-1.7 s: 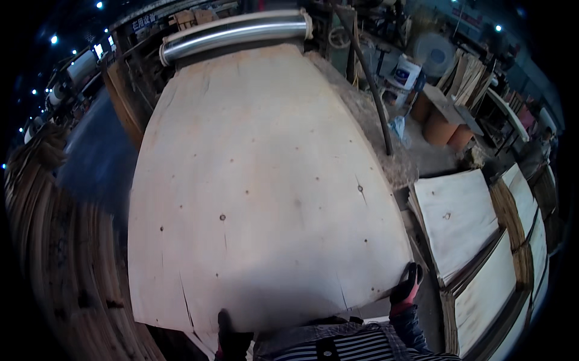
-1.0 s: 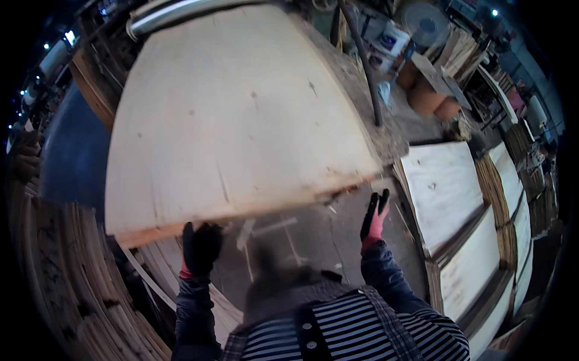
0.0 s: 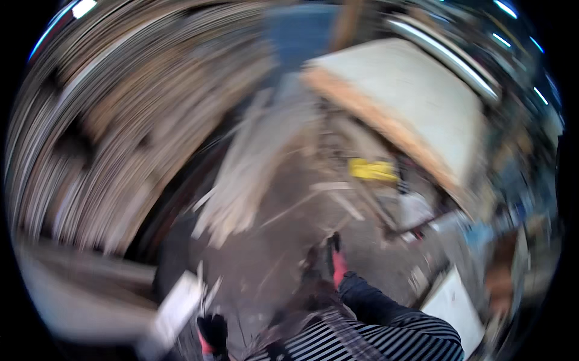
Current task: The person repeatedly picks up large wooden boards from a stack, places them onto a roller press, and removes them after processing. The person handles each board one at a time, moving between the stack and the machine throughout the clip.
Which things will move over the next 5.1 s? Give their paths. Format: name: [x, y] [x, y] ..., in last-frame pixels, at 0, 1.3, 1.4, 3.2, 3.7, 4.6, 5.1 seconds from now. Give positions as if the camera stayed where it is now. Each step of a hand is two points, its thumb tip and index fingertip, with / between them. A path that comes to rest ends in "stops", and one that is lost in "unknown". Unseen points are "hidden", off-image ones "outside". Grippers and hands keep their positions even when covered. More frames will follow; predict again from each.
narrow veneer strip: [174, 314] [149, 304] [149, 303] [494, 95] [417, 60] [427, 60] [426, 59]
left hand: [201, 313]/[212, 311] [221, 335]/[215, 337] [217, 335]/[213, 336] [335, 197]/[344, 186] [399, 159]/[410, 145] [341, 98]/[356, 84] [343, 93]/[359, 80]
right hand: [333, 243]/[332, 242] [187, 272]/[177, 259] [186, 272]/[177, 258] [423, 185]/[414, 175] [392, 172]/[385, 168] [431, 153]/[442, 150] [430, 156]/[441, 153]

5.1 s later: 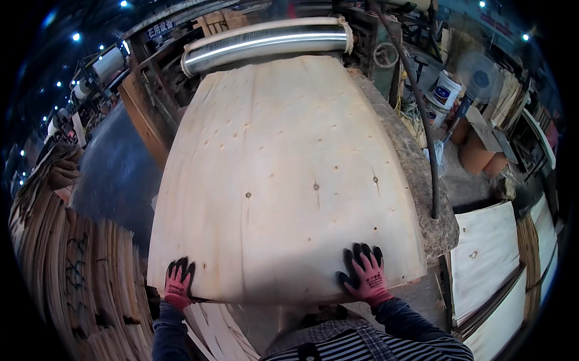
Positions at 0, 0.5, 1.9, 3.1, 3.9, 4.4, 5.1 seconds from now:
left hand: [199, 302]/[190, 270] [225, 299]/[209, 281] unknown
right hand: [345, 284]/[353, 260] [347, 282]/[353, 257] outside unknown

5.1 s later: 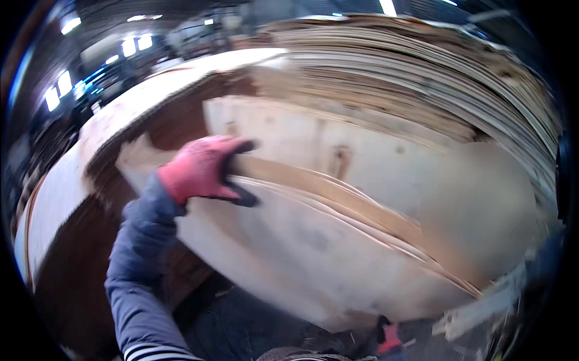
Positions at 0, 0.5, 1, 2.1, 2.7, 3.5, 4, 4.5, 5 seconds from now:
bundle of large veneer sheets: [299, 248] [405, 234] hidden hidden hidden hidden hidden hidden hidden
right hand: [366, 317]/[382, 303] [437, 354]/[443, 350] unknown

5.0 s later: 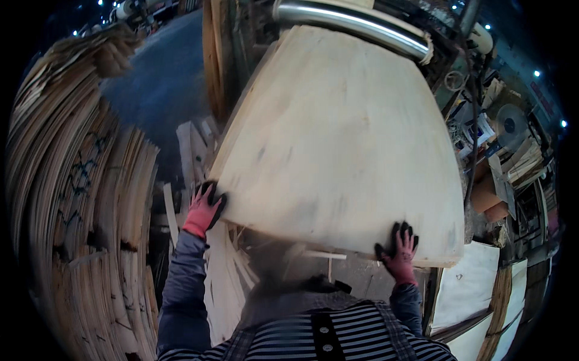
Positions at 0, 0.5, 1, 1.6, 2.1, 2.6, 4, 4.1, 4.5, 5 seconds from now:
bundle of large veneer sheets: [339, 140] [318, 146] [358, 116] [361, 116] [360, 110] [349, 117] [364, 110] stops
left hand: [220, 201]/[208, 182] [189, 150]/[196, 134] [178, 169]/[197, 147] [226, 212]/[207, 189] [219, 195]/[215, 176] [236, 204]/[221, 179] [222, 208]/[214, 207] [221, 207]/[212, 207] [218, 208]/[210, 204] [226, 208]/[209, 211]
right hand: [381, 256]/[398, 232] [372, 253]/[391, 218] [372, 266]/[385, 243] [367, 215]/[372, 192] [369, 215]/[373, 192] [371, 214]/[377, 190] [355, 201]/[360, 178] stops

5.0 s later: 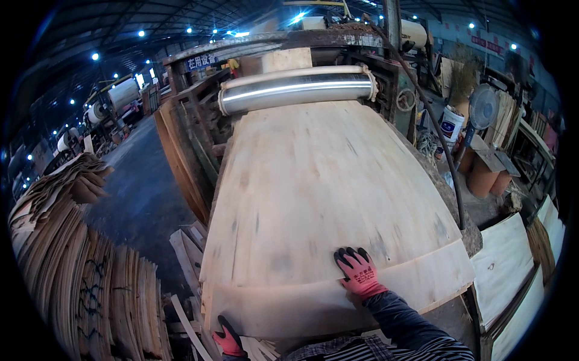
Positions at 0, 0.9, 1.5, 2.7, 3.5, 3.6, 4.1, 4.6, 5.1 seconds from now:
bundle of large veneer sheets: [323, 192] [316, 194] [310, 194] [315, 197] [327, 194] [329, 194] [331, 196] [327, 195] [324, 196]

